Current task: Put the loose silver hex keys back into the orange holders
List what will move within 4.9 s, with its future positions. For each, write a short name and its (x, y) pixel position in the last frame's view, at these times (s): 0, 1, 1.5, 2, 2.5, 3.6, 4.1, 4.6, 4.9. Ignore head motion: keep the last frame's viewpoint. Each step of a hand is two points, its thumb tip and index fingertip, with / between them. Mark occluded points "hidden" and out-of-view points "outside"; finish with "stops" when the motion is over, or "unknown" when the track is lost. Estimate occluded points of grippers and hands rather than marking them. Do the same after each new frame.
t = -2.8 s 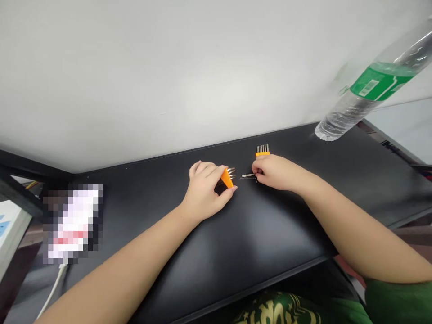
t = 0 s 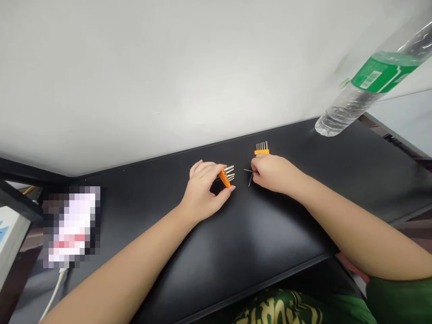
small silver hex key: (248, 171) (249, 170) (233, 179) (233, 181) (232, 180) hidden hidden hidden hidden
small silver hex key: (250, 180) (250, 180) (250, 180) (250, 180) hidden (246, 184) (234, 182) stops
right hand: (258, 173)/(259, 175) (258, 173)/(259, 177) (242, 180)/(241, 184) (242, 178)/(238, 182) (242, 183)/(235, 189) (253, 179)/(250, 179) (248, 185)/(249, 188) (243, 184)/(242, 189) (242, 184)/(241, 189)

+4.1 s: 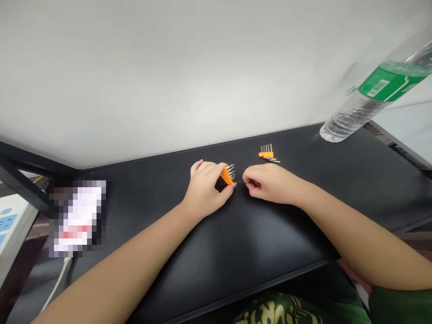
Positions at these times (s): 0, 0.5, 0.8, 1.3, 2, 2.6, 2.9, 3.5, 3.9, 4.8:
orange hex key holder: (227, 176) (228, 178) (228, 179) (228, 179) (230, 180) (230, 181) (218, 170) (218, 171) (213, 165) (213, 165)
orange hex key holder: (266, 155) (266, 155) (266, 155) (266, 155) (266, 155) (266, 155) (260, 157) (252, 159) (236, 178) (227, 179)
left hand: (232, 184)/(229, 171) (232, 185)/(232, 173) (232, 186)/(231, 173) (232, 185)/(231, 174) (235, 186)/(232, 176) (236, 189)/(234, 176) (224, 177)/(221, 165) (224, 179)/(224, 157) (240, 190)/(236, 166) (226, 185)/(227, 171)
right hand: (252, 186)/(253, 189) (247, 184)/(246, 189) (246, 185)/(245, 189) (248, 183)/(245, 188) (244, 183)/(238, 186) (240, 185)/(239, 189) (258, 155)/(263, 160) (252, 166)/(255, 165) (237, 174)/(247, 182) (248, 175)/(247, 173)

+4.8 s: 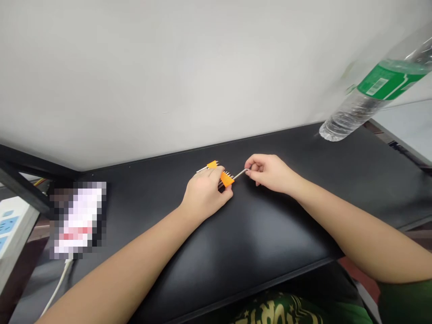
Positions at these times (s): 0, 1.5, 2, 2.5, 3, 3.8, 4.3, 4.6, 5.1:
orange hex key holder: (227, 179) (238, 183) (237, 183) (232, 181) (233, 182) (234, 183) (234, 182) (233, 180) (227, 179)
large silver hex key: hidden hidden hidden (243, 171) (251, 160) (248, 170) stops
left hand: (225, 185)/(226, 172) (235, 189)/(236, 173) (241, 190)/(237, 177) (236, 187)/(227, 185) (237, 190)/(227, 188) (238, 191)/(229, 188) (238, 191)/(228, 188) (237, 189)/(231, 181) (227, 187)/(227, 176)
right hand: (247, 175)/(247, 173) (232, 170)/(245, 182) (231, 168)/(243, 182) (245, 151)/(256, 163) (248, 140)/(259, 150) (261, 154)/(265, 145) (266, 156)/(262, 150) (262, 174)/(260, 174) (263, 173)/(257, 172)

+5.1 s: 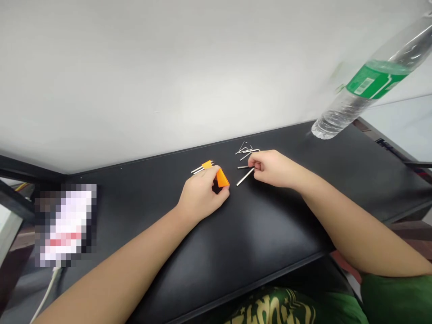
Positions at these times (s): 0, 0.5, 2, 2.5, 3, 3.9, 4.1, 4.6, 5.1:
largest silver hex key: (246, 176) (240, 177) (234, 184) (228, 182) (229, 184) (234, 186) (238, 191) (236, 189) (233, 187)
large silver hex key: (243, 167) (243, 167) hidden (243, 170) (238, 179) (236, 178) (233, 185) hidden hidden
medium silver hex key: (248, 155) (248, 155) (248, 155) (248, 155) (248, 155) (248, 155) (248, 155) (248, 154) (243, 163)
right hand: (258, 172)/(252, 171) (255, 174)/(253, 176) (237, 182)/(241, 182) (255, 173)/(253, 175) (247, 178)/(244, 182) (242, 179)/(242, 184) (234, 188)/(236, 194) (260, 151)/(255, 153) (254, 168)/(252, 167)

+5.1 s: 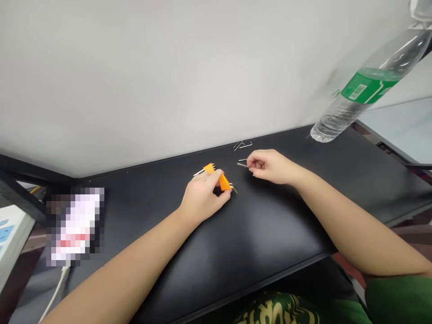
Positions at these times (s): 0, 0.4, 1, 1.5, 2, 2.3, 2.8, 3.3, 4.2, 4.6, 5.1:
medium silver hex key: (243, 166) (235, 180) (233, 184) hidden hidden hidden hidden hidden hidden hidden hidden
medium silver hex key: (244, 160) (244, 160) (244, 160) (248, 170) (236, 176) (235, 178) (234, 181) hidden hidden hidden hidden
small silver hex key: (246, 145) (246, 145) (246, 145) (246, 145) (246, 145) (246, 145) (246, 145) (246, 146) (235, 179) (233, 180) (231, 180)
right hand: (254, 171)/(253, 170) (246, 179)/(242, 183) (243, 178)/(238, 183) (258, 174)/(258, 176) (249, 175)/(240, 181) (251, 176)/(239, 181) (240, 183)/(232, 190) (253, 153)/(248, 145) (244, 178)/(242, 184) (246, 178)/(241, 185) (243, 180)/(232, 185)

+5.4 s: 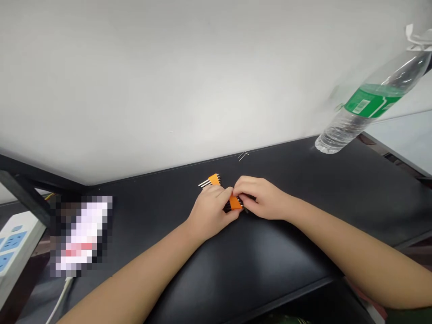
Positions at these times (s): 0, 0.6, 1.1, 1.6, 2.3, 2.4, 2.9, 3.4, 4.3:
orange hex key holder: (235, 202) (233, 201) (235, 199) (233, 196) (233, 195) (232, 193) (236, 199) stops
thin silver hex key: (244, 157) (242, 157) (244, 176) (248, 184) (240, 191) (238, 190) (239, 194) (239, 193) hidden
thin silver hex key: (241, 155) (241, 155) (241, 174) hidden hidden hidden (245, 184) stops
left hand: (238, 206)/(234, 202) (236, 205)/(233, 195) (238, 206)/(233, 198) (236, 203)/(233, 192) (235, 201)/(235, 186) (235, 201)/(235, 187) (237, 204)/(239, 191) stops
right hand: (244, 197)/(236, 203) (250, 156)/(245, 151) (251, 174)/(253, 176) (259, 183)/(261, 189) (252, 190)/(250, 195) (252, 188)/(248, 193) (254, 193)/(248, 201) (243, 195)/(242, 194) (251, 183)/(250, 186)

